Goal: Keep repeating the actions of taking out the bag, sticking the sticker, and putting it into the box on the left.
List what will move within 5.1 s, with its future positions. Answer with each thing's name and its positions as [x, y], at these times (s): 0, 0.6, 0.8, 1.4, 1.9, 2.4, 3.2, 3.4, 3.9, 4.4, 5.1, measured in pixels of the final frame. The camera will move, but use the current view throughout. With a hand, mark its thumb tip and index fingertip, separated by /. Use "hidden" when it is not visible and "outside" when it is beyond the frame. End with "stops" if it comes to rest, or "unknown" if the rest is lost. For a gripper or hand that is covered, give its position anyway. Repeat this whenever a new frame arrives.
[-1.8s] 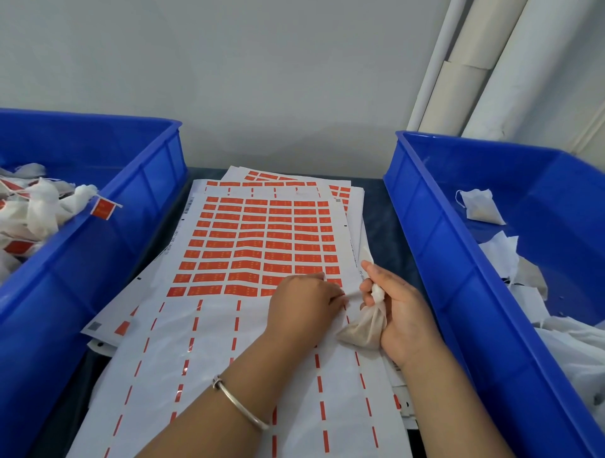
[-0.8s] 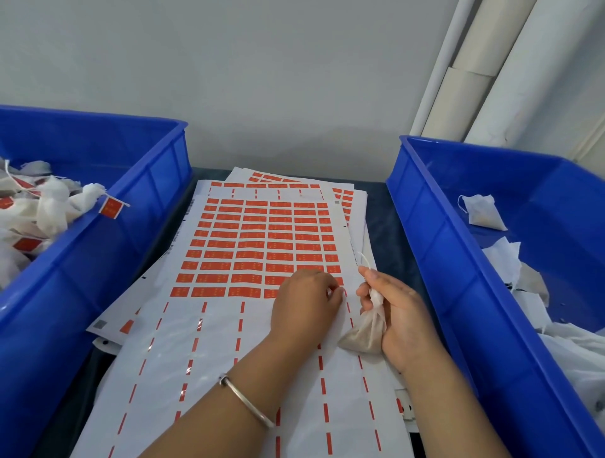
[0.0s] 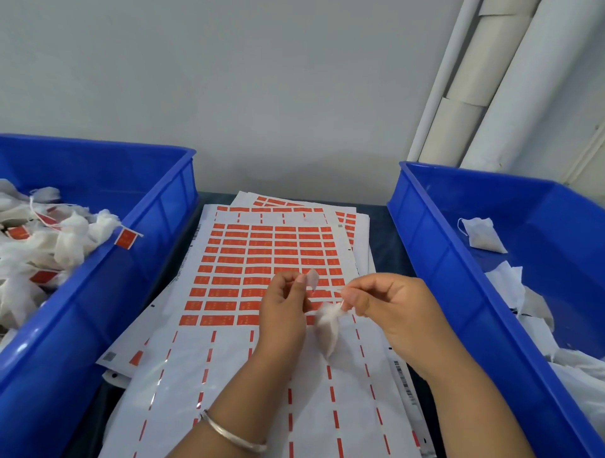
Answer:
white drawstring tea bag: [327, 330] [328, 354] [323, 352] [338, 352] [330, 352] [326, 356] [329, 351] [331, 351] [330, 353] [330, 349] [318, 330]
red sticker label: [312, 279] [340, 293] [342, 295] [344, 297] [346, 299] [344, 297] [358, 305] [359, 305] [359, 306] [352, 301] [335, 284]
left hand: [301, 270]/[310, 277] [328, 287]/[345, 291] [329, 288]/[342, 291] [335, 292]/[354, 295] [329, 284]/[347, 293] [325, 279]/[337, 285] [352, 295]/[362, 296] [359, 300]/[369, 294] [364, 307]/[361, 298] [350, 293]/[350, 287] [328, 267]/[329, 270]
right hand: [345, 292]/[339, 296] [358, 285]/[357, 271] [357, 281]/[360, 271] [326, 300]/[337, 292] [346, 285]/[351, 291] [353, 285]/[356, 290] [361, 283]/[357, 281] [363, 283]/[356, 280] [363, 284]/[356, 279] [345, 293]/[352, 278] [359, 281]/[346, 279]

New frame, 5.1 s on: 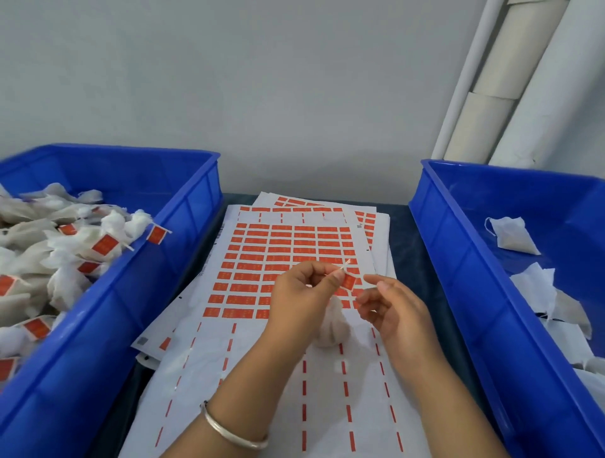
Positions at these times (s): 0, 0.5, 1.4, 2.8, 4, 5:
white drawstring tea bag: [332, 325] [232, 253] hidden hidden hidden hidden
red sticker label: [349, 280] [234, 173] hidden hidden hidden hidden
white drawstring tea bag: [535, 286] hidden hidden [550, 288] [543, 291] [543, 291]
left hand: [342, 264]/[343, 267] [232, 163]/[226, 173] [32, 197]/[22, 214] [353, 403]/[338, 356] [349, 403]/[339, 359] [304, 368]/[301, 386]
right hand: [375, 279]/[361, 277] [340, 299]/[333, 300] [317, 331]/[318, 319] [576, 312]/[598, 321] [578, 234]/[593, 221] [352, 318]/[353, 317]

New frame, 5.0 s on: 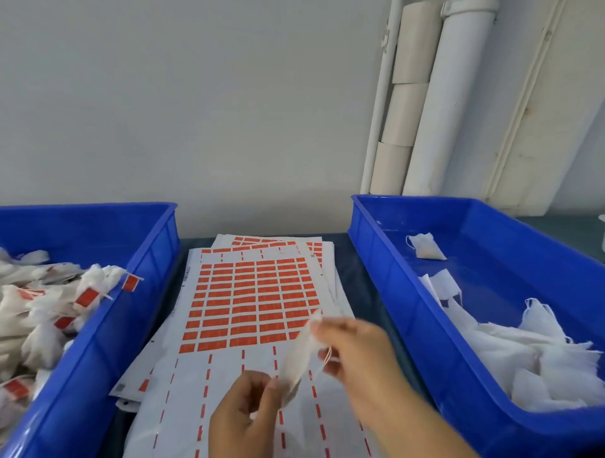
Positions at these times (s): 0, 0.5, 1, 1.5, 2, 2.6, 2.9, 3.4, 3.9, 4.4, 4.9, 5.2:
white drawstring tea bag: [297, 361] [295, 399] [291, 411] [302, 407] [285, 439] [309, 389] [296, 378] [287, 384] [289, 393] [295, 382] [296, 395] [296, 398]
left hand: [277, 376]/[277, 390] [280, 395]/[273, 387] [261, 390]/[257, 396] [261, 385]/[255, 394] [275, 455]/[254, 439] [225, 357]/[227, 360] [268, 382]/[272, 369] [274, 359]/[276, 362] [275, 369]/[280, 371] [290, 383]/[292, 382] [295, 386]/[298, 350] [293, 388]/[291, 369]
right hand: [310, 323]/[311, 322] [281, 378]/[286, 379] [244, 404]/[245, 380] [270, 414]/[280, 408] [286, 425]/[282, 419] [288, 379]/[285, 388] [275, 350]/[264, 351] [266, 366]/[272, 368] [271, 377]/[279, 370] [287, 370]/[289, 366] [282, 369]/[280, 370] [279, 369]/[277, 374]

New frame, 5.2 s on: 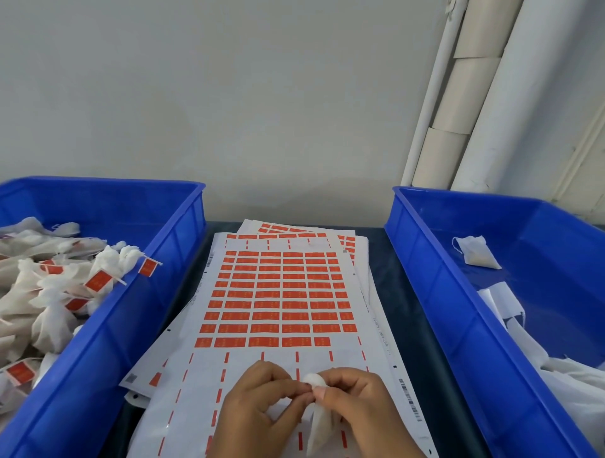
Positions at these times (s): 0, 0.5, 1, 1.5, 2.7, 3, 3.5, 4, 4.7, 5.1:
white drawstring tea bag: [320, 420] [315, 417] [314, 414] [315, 413] [312, 447] [307, 437] [373, 372] [368, 378] stops
left hand: [318, 406]/[317, 385] [312, 399]/[313, 387] [313, 399]/[302, 408] [311, 402]/[312, 396] [274, 360]/[277, 356] [292, 364]/[295, 350] [344, 343]/[319, 309] [338, 345]/[322, 320] [330, 345]/[328, 326] [330, 340]/[333, 323]
right hand: [303, 382]/[300, 389] [305, 380]/[296, 379] [299, 388]/[294, 385] [306, 381]/[299, 381] [283, 395]/[271, 390] [300, 383]/[295, 385] [350, 313]/[345, 317] [347, 320]/[343, 322] stops

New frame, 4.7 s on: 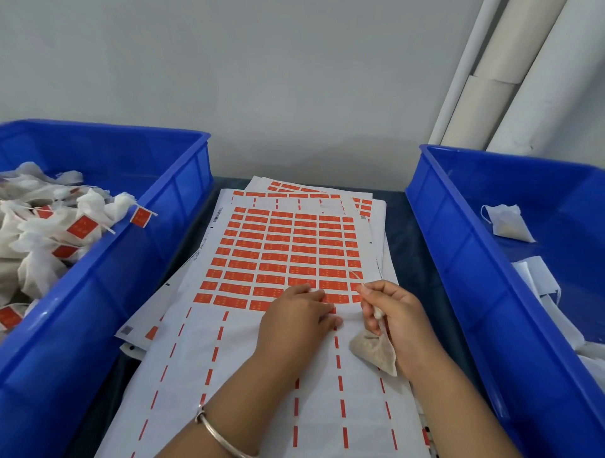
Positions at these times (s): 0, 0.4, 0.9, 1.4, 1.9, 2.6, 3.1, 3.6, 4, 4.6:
white drawstring tea bag: [374, 348] [375, 348] [375, 348] [375, 349] [374, 349] [375, 349] [374, 348] [357, 330] [305, 342] [315, 349]
red sticker label: hidden hidden hidden hidden hidden hidden hidden [298, 275] [326, 275] [342, 291]
left hand: [336, 311]/[336, 291] [337, 306]/[341, 288] [337, 298]/[332, 286] [332, 300]/[338, 289] [332, 304]/[338, 288] [334, 300]/[340, 289] [323, 288]/[323, 283] [286, 260]/[296, 269] [307, 265]/[322, 272] [322, 279]/[338, 287]
right hand: [356, 286]/[352, 288] [356, 287]/[352, 289] [356, 286]/[351, 288] [354, 286]/[351, 289] [354, 286]/[350, 288] [355, 286]/[351, 288] [355, 286]/[351, 288] [361, 282]/[352, 275] [328, 292]/[319, 298] [358, 283]/[349, 283]

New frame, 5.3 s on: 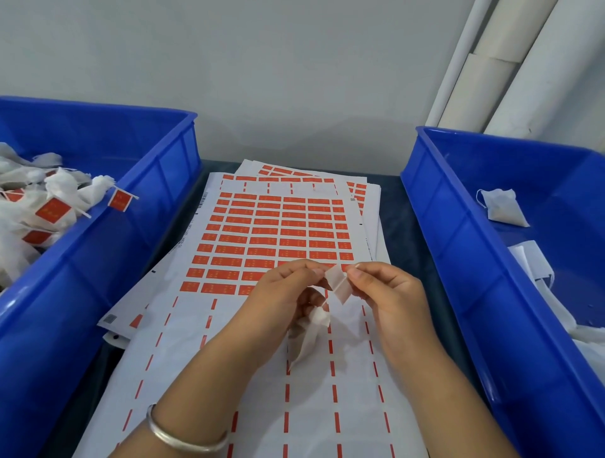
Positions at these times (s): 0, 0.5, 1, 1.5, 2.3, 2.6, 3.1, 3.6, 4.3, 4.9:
white drawstring tea bag: [306, 335] [306, 339] [306, 341] [303, 336] [312, 333] [273, 305] outside outside hidden hidden
red sticker label: [338, 282] [338, 291] [342, 296] [334, 280] [341, 276] hidden hidden hidden hidden hidden
left hand: [317, 263]/[339, 271] [328, 269]/[343, 281] [339, 285]/[345, 282] [327, 272]/[331, 264] [323, 314]/[322, 309] [275, 281]/[280, 273] outside outside [341, 416]/[334, 351] [371, 455]/[339, 347]
right hand: [348, 265]/[345, 265] [351, 271]/[341, 263] [350, 272]/[341, 262] [323, 281]/[329, 263] [338, 277]/[341, 252] [321, 289]/[322, 267] [326, 295]/[319, 289] [316, 304]/[309, 303] outside [568, 240]/[571, 258]

